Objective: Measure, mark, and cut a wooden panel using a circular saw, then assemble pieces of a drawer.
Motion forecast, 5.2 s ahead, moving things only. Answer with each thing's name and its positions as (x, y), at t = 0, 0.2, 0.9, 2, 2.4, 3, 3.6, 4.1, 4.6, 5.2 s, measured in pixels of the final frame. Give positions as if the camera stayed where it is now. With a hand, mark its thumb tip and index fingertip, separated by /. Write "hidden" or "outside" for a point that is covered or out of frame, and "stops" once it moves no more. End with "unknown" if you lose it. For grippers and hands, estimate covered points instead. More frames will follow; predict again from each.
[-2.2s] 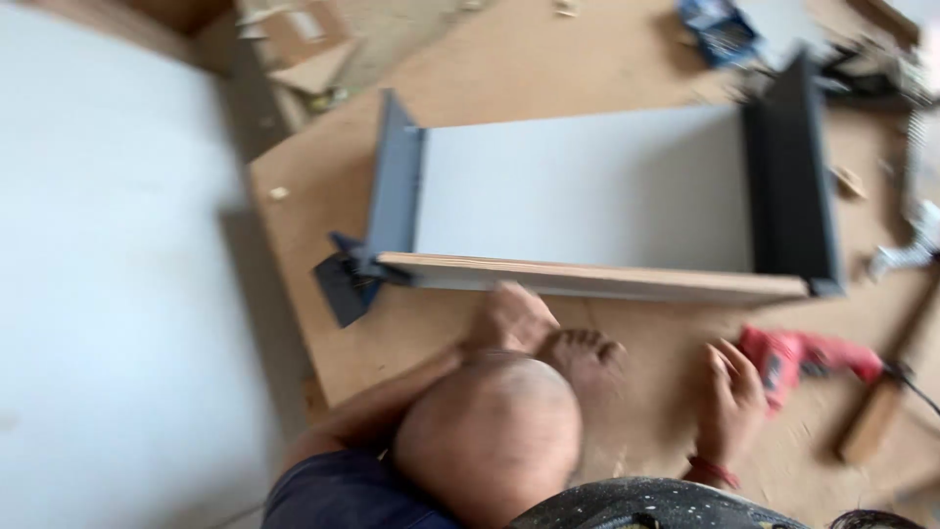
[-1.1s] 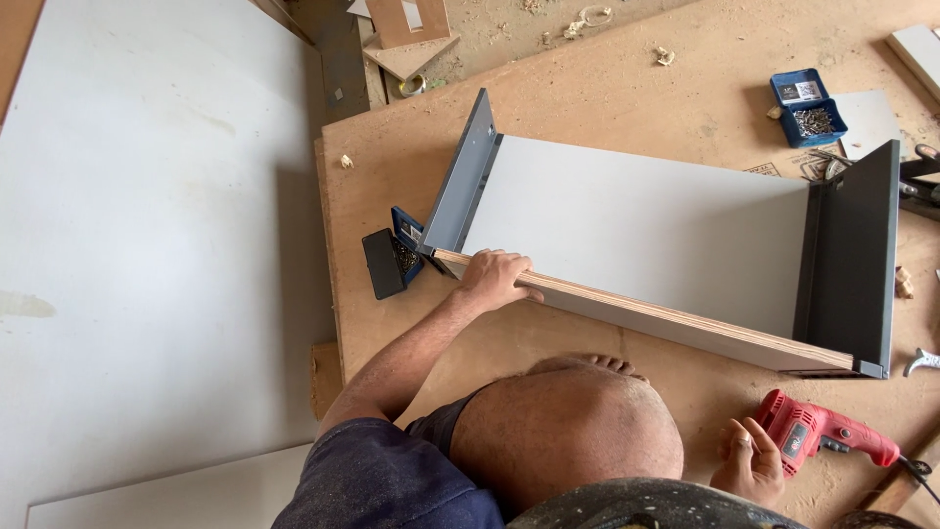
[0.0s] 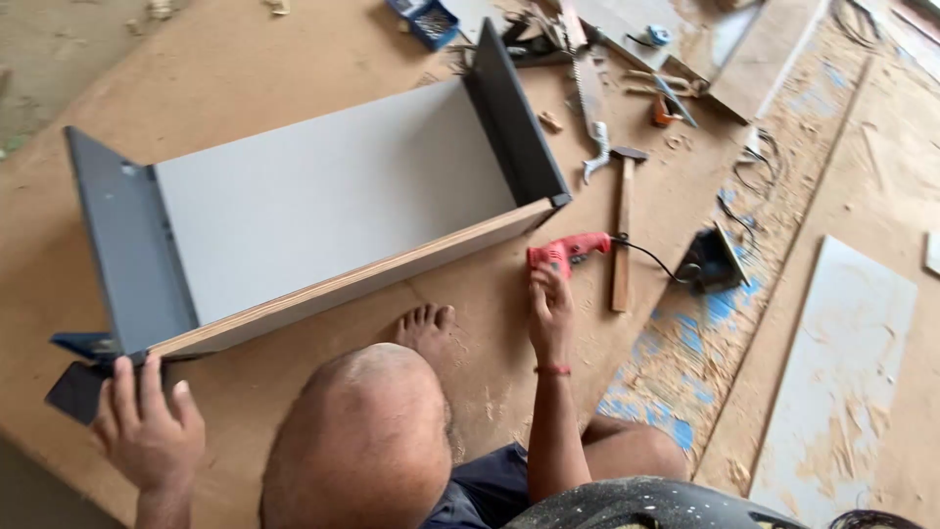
white laminated plywood panel: (360, 284) (360, 284) (360, 284) (362, 294) (369, 293) (378, 296) (384, 293) (387, 289) (397, 288) (434, 266)
left hand: (178, 387)/(153, 368) (177, 387)/(152, 369) (154, 383)/(132, 362) (407, 294)/(402, 265) (412, 297)/(406, 273) (411, 306)/(407, 276) (420, 302)/(418, 276) (419, 302)/(415, 275) (424, 300)/(413, 276) (469, 253)/(464, 263)
right hand: (535, 284)/(539, 267) (535, 249)/(551, 215) (540, 248)/(539, 210) (555, 258)/(558, 222) (560, 259)/(565, 227) (546, 233)/(561, 232) stops

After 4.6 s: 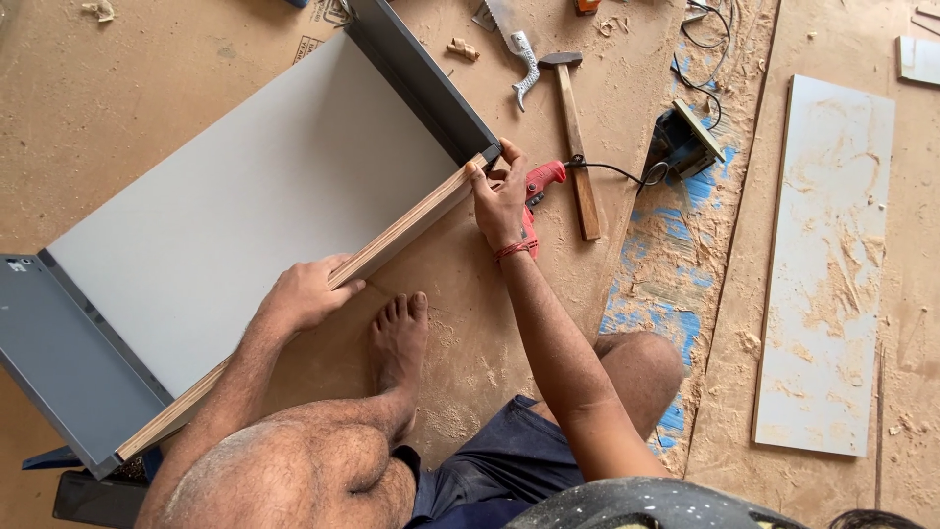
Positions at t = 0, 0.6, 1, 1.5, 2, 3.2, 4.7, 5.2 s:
white laminated plywood panel: (311, 301) (351, 305) (383, 288) (392, 268) (413, 244) (407, 246) (387, 245) (295, 328)
left hand: (362, 287)/(344, 260) (380, 227)/(390, 227) (471, 200)/(466, 181) (451, 170)/(452, 164) (451, 176)/(462, 173) (450, 179)/(461, 180) (446, 167)/(457, 167) (376, 235)/(378, 186)
right hand: (467, 163)/(499, 142) (466, 168)/(493, 142) (473, 163)/(493, 139) (492, 160)/(514, 138) (484, 161)/(509, 138) (483, 159)/(512, 142) (460, 146)/(488, 124) (454, 195)/(497, 146)

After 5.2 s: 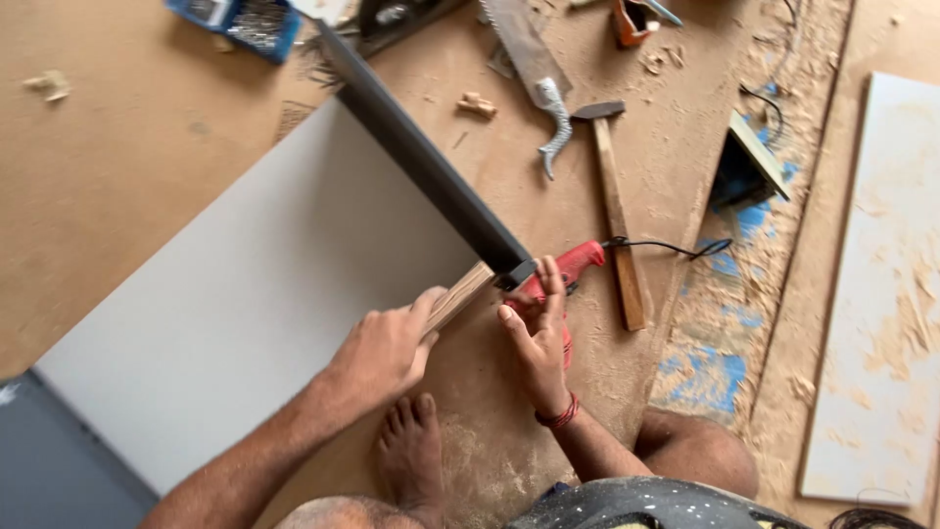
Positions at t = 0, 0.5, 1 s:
white laminated plywood panel: (352, 400) (346, 473) (369, 473)
left hand: (430, 336)/(434, 286) (439, 492)/(466, 471) (432, 490)/(446, 494)
right hand: (506, 310)/(549, 258) (591, 457)/(548, 406) (538, 526)/(502, 454)

